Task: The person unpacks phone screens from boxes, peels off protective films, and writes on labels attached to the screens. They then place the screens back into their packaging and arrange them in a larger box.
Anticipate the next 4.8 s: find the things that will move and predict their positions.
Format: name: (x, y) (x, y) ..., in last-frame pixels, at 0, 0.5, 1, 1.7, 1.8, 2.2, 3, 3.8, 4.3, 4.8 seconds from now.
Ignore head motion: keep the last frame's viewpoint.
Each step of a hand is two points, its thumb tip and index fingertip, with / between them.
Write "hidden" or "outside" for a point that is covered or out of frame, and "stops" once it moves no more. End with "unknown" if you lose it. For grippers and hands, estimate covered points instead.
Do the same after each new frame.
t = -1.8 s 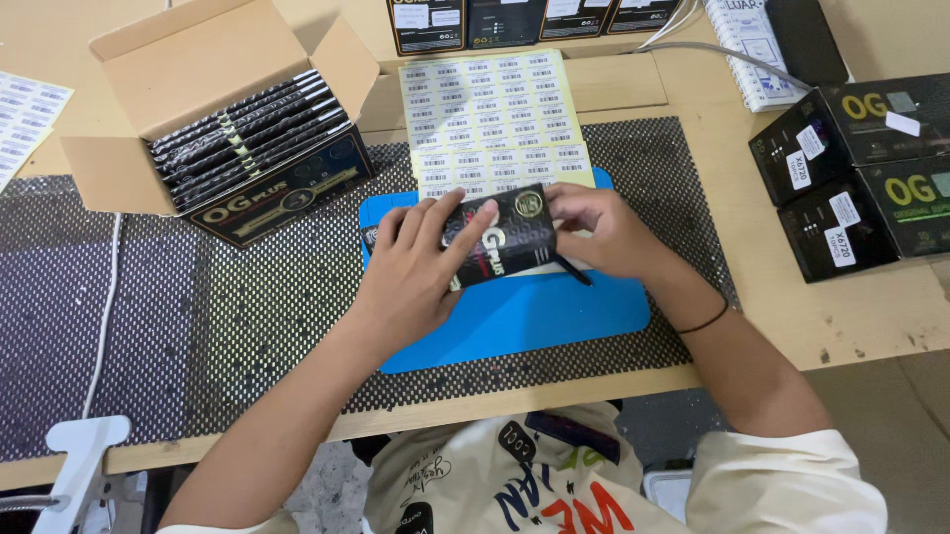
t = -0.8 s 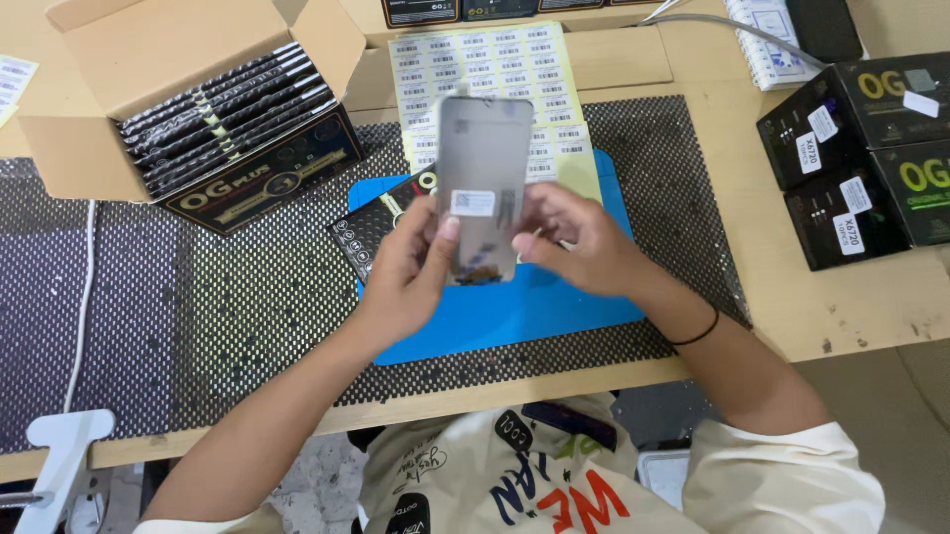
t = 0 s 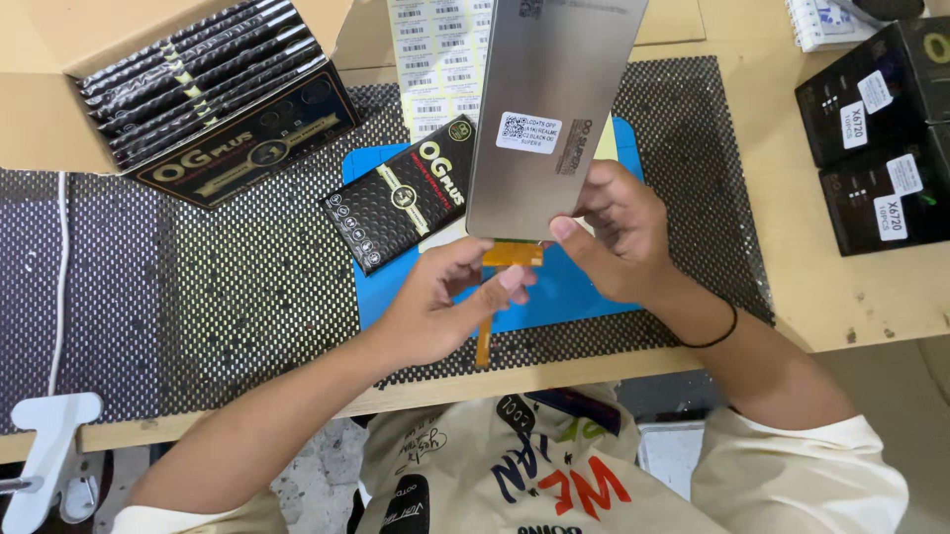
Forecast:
phone screen with orange flex cable: (546, 96) (556, 131) (540, 116) (528, 121) (524, 120) (549, 105) (619, 46) (559, 83) (549, 93) (471, 168)
left hand: (516, 276)/(536, 263) (486, 252)/(524, 265) (502, 263)/(527, 275) (519, 255)/(513, 244) (517, 253)/(510, 244) (492, 240)/(521, 249) (514, 281)/(514, 232) (529, 343)/(529, 325) (528, 330)/(530, 323) (509, 263)/(538, 275)
right hand: (563, 219)/(552, 187) (565, 234)/(559, 213) (560, 226)/(553, 202) (530, 236)/(533, 187) (530, 233)/(530, 187) (547, 221)/(548, 178) (622, 133)/(623, 87) (578, 167)/(577, 120) (570, 178)/(565, 133) (541, 219)/(516, 197)

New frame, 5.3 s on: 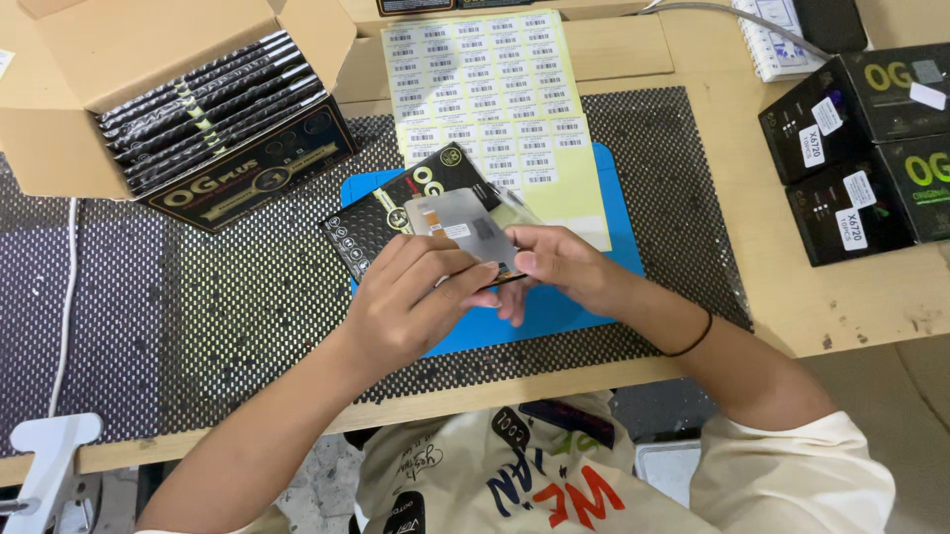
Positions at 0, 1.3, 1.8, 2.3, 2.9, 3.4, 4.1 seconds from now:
phone screen with orange flex cable: (463, 237) (450, 183) (503, 163) (525, 205) (426, 106) (438, 98) (479, 130)
clear printed protective film: hidden (450, 183) (503, 163) (525, 205) (467, 234) (519, 223) (535, 244)
left hand: (498, 288)/(497, 274) (374, 193)/(376, 175) (455, 230)/(440, 199) (500, 277)/(496, 242) (435, 226)/(412, 197) (436, 237)/(409, 199) (457, 253)/(440, 195)
right hand: (521, 256)/(479, 271) (515, 212)/(512, 190) (590, 142)/(594, 125) (560, 185)/(561, 191) (539, 270)/(544, 265) (638, 199)/(636, 186) (651, 211)/(643, 212)

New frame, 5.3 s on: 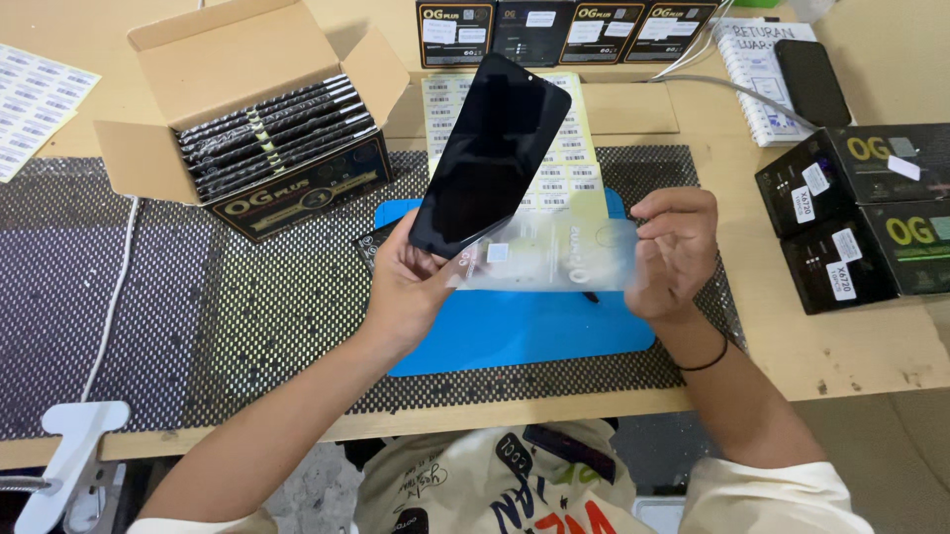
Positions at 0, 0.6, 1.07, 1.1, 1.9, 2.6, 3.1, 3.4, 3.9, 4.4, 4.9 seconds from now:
phone screen with orange flex cable: (490, 157) (524, 269) (534, 271) (533, 271) (531, 263) (509, 173) (519, 205) (522, 208) (515, 197) (516, 205) (526, 217)
clear printed protective film: (543, 252) (541, 257) (535, 244) (533, 243) (530, 248) (538, 251) (546, 218) (530, 212) (515, 197) (516, 205) (526, 217)
left hand: (470, 261)/(457, 212) (489, 286)/(505, 281) (462, 254)/(487, 261) (459, 248)/(484, 258) (468, 233)/(502, 241) (473, 253)/(463, 194) (494, 270)/(492, 216) (497, 269)/(494, 215) (476, 249)/(478, 212) stops
right hand: (649, 241)/(639, 240) (613, 203)/(617, 213) (631, 200)/(623, 202) (631, 201)/(623, 203) (620, 216)/(617, 210) (637, 216)/(637, 214) (638, 203)/(641, 207) (652, 174)/(646, 178) (506, 293)/(479, 274) (569, 221)/(554, 181) (601, 200)/(599, 183)

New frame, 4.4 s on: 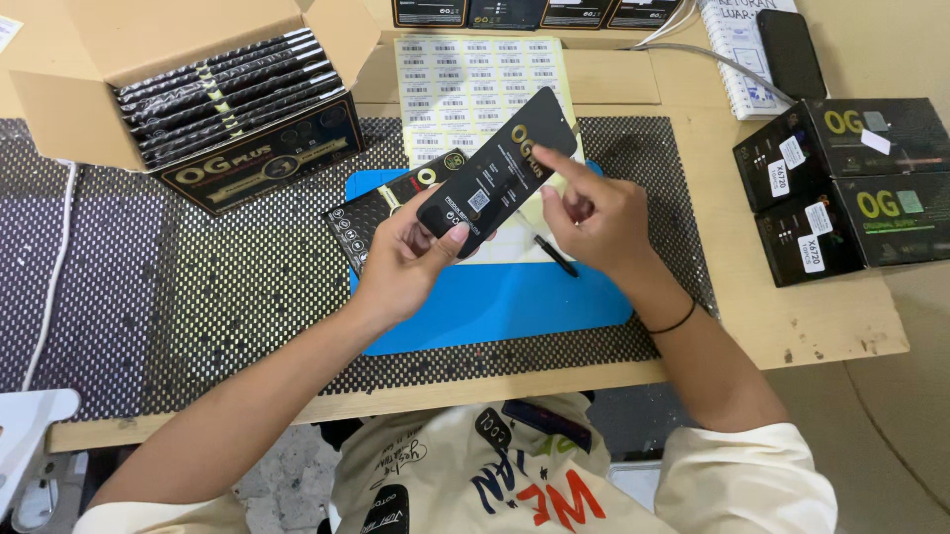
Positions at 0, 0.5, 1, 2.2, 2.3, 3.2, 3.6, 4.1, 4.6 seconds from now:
phone screen with orange flex cable: (497, 174) (507, 187) (532, 254) (444, 185) (444, 184) (450, 187) (449, 187) (452, 188) (497, 222)
small white barcode sticker: hidden hidden hidden (537, 183) (536, 182) (531, 181) (539, 174) (565, 175) (552, 222)
left hand: (464, 227)/(463, 182) (457, 227)/(461, 182) (466, 231)/(509, 234) (436, 214)/(440, 187) (436, 214)/(441, 188) (443, 217)/(445, 192) (441, 217)/(443, 190) (441, 216)/(448, 193) (478, 250)/(491, 227)
right hand: (551, 191)/(537, 148) (585, 170)/(584, 151) (566, 242)/(589, 220) (538, 190)/(529, 184) (537, 189)/(528, 183) (540, 179)/(526, 182) (546, 183)/(533, 177) (566, 181)/(572, 174) (548, 209)/(544, 200)

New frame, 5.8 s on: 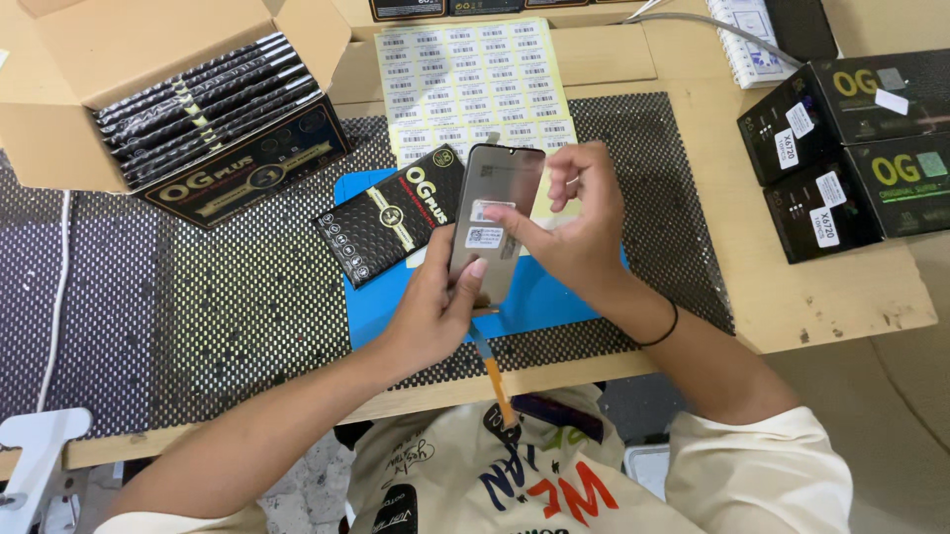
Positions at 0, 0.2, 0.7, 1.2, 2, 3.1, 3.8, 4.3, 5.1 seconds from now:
phone screen with orange flex cable: (493, 225) (483, 228) (469, 258) (460, 246) (477, 245) (477, 247) (477, 247) (478, 245) (463, 241)
small white barcode sticker: (491, 211) (478, 216) (466, 246) (453, 230) (466, 233) (468, 240) (467, 240) (470, 238) (454, 224)
clear pen with black grip: hidden hidden hidden (532, 227) (566, 221) (539, 222) (533, 222) (527, 221) (489, 187)
left hand: (483, 266)/(493, 243) (487, 261)/(487, 239) (434, 223)/(469, 223) (419, 214)/(449, 198) (470, 248)/(467, 225) (476, 266)/(460, 215) (477, 266)/(461, 213) (476, 269)/(459, 212) (441, 222)/(452, 204)
right hand: (494, 205)/(552, 161) (492, 212)/(502, 188) (484, 255)/(483, 222) (534, 211)/(553, 206) (499, 235)/(511, 224) (485, 212)/(509, 229) (489, 209)/(512, 227) (490, 206)/(514, 228) (520, 201)/(533, 174)

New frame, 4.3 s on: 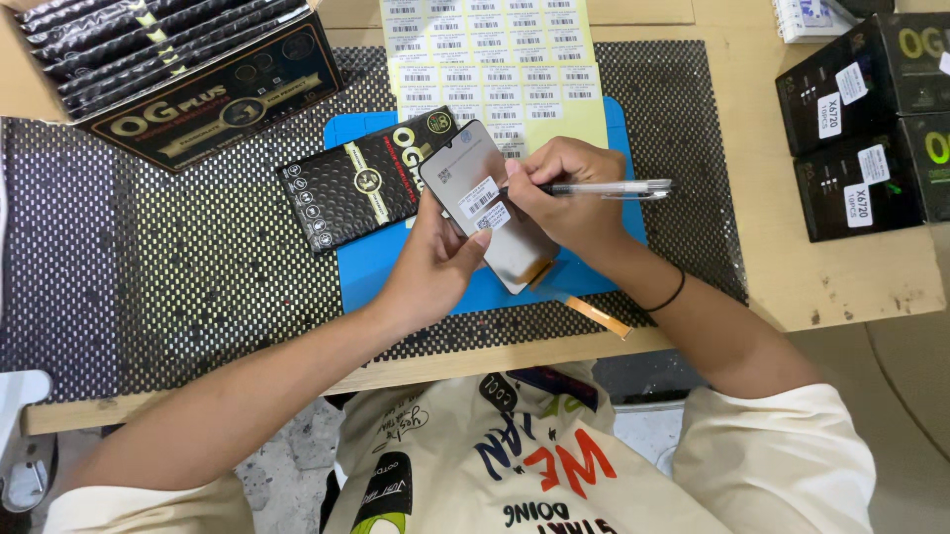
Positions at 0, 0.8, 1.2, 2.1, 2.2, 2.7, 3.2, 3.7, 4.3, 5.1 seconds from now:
phone screen with orange flex cable: (488, 206) (474, 202) (491, 233) (570, 134) (581, 108) (574, 80) (549, 94) hidden hidden hidden
black OG Plus packaging sleeve: (371, 179) (371, 179) (371, 179) (392, 189) (398, 199) (433, 202) (424, 199) (420, 201) (31, 2) outside
small white barcode sticker: (479, 197) (464, 181) (489, 210) (580, 105) (600, 81) (603, 62) (576, 72) hidden hidden hidden
clear pen with black grip: (588, 188) (548, 143) (588, 153) (588, 153) (588, 153) (588, 153) (588, 153) (588, 153) (492, 175) (508, 181)
left hand: (485, 233)/(468, 167) (451, 178)/(463, 157) (478, 195)/(496, 183) (453, 214)/(433, 138) (463, 221)/(435, 130) (482, 234)/(448, 120) (489, 225)/(445, 108) (476, 214)/(438, 111) (121, 66)/outside (243, 11)/outside
right hand: (506, 162)/(531, 189) (537, 158)/(554, 127) (539, 144)/(529, 105) (622, 88)/(632, 34) (645, 76)/(664, 28) (637, 77)/(665, 34) (609, 94)/(638, 47) (498, 190)/(493, 150) (532, 165)/(521, 117) (525, 168)/(502, 162)

